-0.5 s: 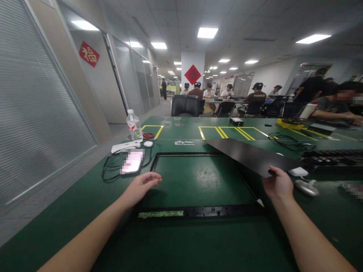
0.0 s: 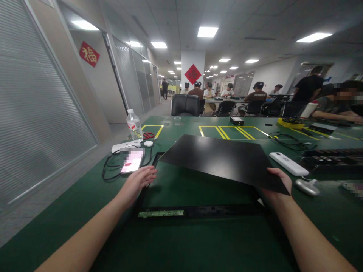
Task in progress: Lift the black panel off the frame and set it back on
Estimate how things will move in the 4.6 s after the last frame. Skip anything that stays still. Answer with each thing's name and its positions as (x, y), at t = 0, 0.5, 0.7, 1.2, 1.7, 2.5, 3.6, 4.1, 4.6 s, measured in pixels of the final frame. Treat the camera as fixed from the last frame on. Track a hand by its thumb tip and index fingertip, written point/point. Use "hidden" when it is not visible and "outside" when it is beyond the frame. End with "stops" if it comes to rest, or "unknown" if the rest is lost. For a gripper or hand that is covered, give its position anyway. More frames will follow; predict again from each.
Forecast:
black flat panel: (223, 159) (202, 167) (193, 166) (190, 167) (187, 162) (190, 168) (195, 170) (195, 173) (196, 173)
left hand: (151, 169)/(154, 168) (147, 172)/(152, 163) (140, 169)/(145, 159) (144, 170)/(147, 162) (141, 169)/(142, 159) (147, 173)/(145, 165) (154, 176)/(151, 168) (154, 179)/(152, 171) (155, 180)/(153, 171)

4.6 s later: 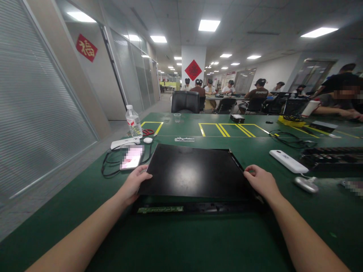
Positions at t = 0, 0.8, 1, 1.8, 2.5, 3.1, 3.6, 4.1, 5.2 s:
left hand: (154, 176)/(152, 168) (155, 172)/(151, 161) (154, 173)/(151, 161) (154, 174)/(153, 164) (155, 174)/(153, 171) (154, 176)/(153, 173) (155, 177)/(153, 175) (157, 185)/(156, 174) (150, 203)/(157, 203)

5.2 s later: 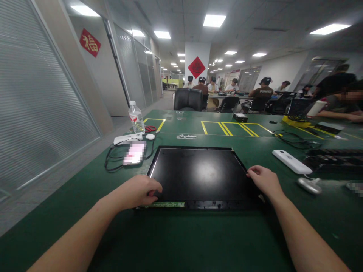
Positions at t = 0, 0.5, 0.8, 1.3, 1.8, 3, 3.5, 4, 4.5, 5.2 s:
left hand: (152, 198)/(159, 198) (151, 197)/(158, 200) (151, 197)/(158, 200) (151, 197)/(158, 200) (157, 192)/(159, 193) (148, 174)/(144, 179) (150, 170)/(146, 171) (152, 163)/(148, 165) (153, 165)/(150, 159) (157, 169)/(155, 163)

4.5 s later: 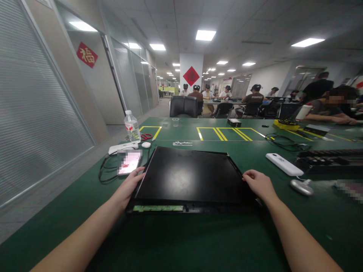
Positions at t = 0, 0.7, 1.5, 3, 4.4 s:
black flat panel: (193, 174) (194, 175) (193, 170) (229, 158) (267, 158)
left hand: (149, 174)/(146, 168) (153, 178)/(151, 172) (150, 176)/(153, 161) (159, 183)/(159, 172) (161, 193)/(166, 187)
right hand: (245, 176)/(243, 178) (245, 176)/(243, 178) (244, 176)/(243, 177) (267, 168)/(265, 165) (268, 169)/(282, 170)

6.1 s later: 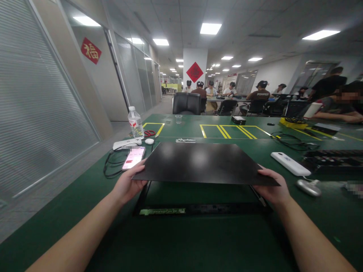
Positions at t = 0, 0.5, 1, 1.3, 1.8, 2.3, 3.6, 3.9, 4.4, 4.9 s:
black flat panel: (202, 161) (189, 164) (189, 165) (190, 166) (192, 167) (192, 168) (195, 169) stops
left hand: (146, 169)/(151, 157) (137, 167)/(141, 156) (140, 173)/(142, 160) (142, 174)/(144, 162) (144, 176)/(145, 164) (144, 176)/(146, 164) (150, 179)/(150, 166) (151, 179)/(151, 166) (153, 179)/(153, 166) (154, 180)/(153, 167)
right hand: (257, 171)/(248, 162) (244, 174)/(240, 168) (247, 172)/(245, 168) (248, 171)/(246, 170) (249, 171)/(247, 170) (249, 171)/(247, 171) (251, 171)/(250, 171) (250, 172)/(249, 172) (251, 172)/(250, 173) (249, 174)/(249, 176)

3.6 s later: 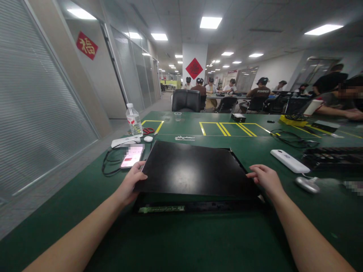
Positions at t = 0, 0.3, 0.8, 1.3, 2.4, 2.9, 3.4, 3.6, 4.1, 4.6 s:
left hand: (148, 177)/(149, 164) (149, 177)/(150, 164) (151, 177)/(151, 164) (152, 178)/(152, 165) (154, 173)/(153, 164) (154, 168)/(154, 159) (155, 175)/(154, 170) (156, 177)/(155, 174) stops

